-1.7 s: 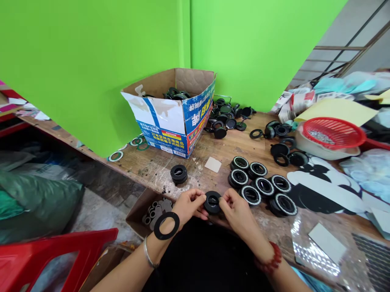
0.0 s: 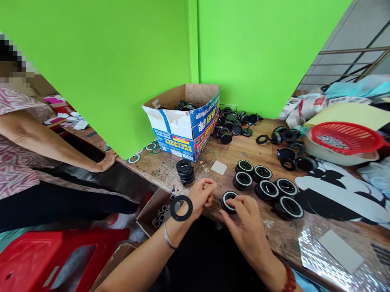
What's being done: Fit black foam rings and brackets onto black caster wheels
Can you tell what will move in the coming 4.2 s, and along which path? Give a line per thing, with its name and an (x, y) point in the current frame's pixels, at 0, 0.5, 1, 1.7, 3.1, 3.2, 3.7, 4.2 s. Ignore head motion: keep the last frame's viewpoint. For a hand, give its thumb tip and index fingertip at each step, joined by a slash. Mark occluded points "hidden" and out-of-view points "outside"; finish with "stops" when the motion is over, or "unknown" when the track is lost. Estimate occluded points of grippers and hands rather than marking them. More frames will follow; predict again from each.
flat black foam ring: (181, 208) (195, 224) (244, 235) (260, 232) (237, 211) stops
black caster wheel with white rim: (230, 202) (233, 205) (233, 205) (235, 207) (235, 212) stops
right hand: (225, 209)/(223, 205) (187, 254)/(186, 248) (258, 239)/(251, 243) (270, 239)/(273, 250) (245, 211)/(248, 218) stops

